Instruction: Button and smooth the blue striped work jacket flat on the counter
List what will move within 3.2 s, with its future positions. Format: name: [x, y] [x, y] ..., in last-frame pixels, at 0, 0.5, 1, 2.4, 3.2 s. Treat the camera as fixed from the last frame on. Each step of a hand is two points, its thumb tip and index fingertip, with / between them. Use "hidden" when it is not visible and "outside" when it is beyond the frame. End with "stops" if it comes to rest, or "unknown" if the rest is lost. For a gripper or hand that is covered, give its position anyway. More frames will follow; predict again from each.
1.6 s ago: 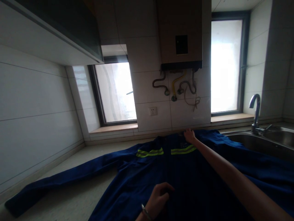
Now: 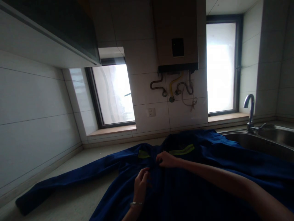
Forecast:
blue work jacket with yellow-green stripes: [161, 182] [163, 186] [165, 184] [167, 186] [167, 179]
left hand: [149, 171]/[149, 170] [160, 165]/[157, 163] [157, 162]/[157, 161] [154, 164]/[149, 166] [156, 159]/[151, 153]
right hand: [161, 166]/[156, 163] [165, 171]/[160, 172] [178, 143]/[179, 141] [186, 140]/[186, 141] [163, 159]/[167, 152]

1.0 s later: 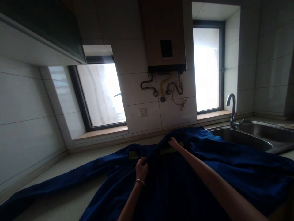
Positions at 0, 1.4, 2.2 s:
left hand: [148, 161]/[149, 160] [145, 164]/[140, 165] [148, 158]/[143, 153]
right hand: [170, 142]/[170, 139] [176, 138]/[175, 139] [155, 158]/[159, 151]

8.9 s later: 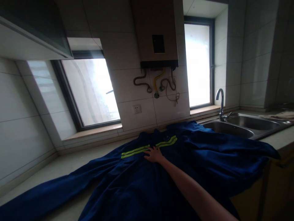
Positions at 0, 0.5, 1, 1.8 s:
blue work jacket with yellow-green stripes: hidden [153, 172] [155, 169] [155, 164]

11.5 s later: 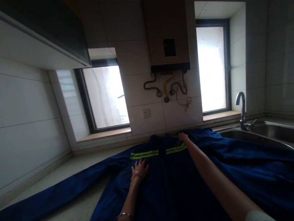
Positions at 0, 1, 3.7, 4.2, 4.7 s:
blue work jacket with yellow-green stripes: [163, 177] [164, 178] [169, 189] [168, 189] [167, 187]
left hand: [148, 165]/[146, 160] [156, 165]/[155, 159] [162, 168]/[163, 163] [162, 171]/[162, 163] [161, 169]/[158, 162]
right hand: [178, 137]/[180, 136] [154, 150]/[157, 145] unknown

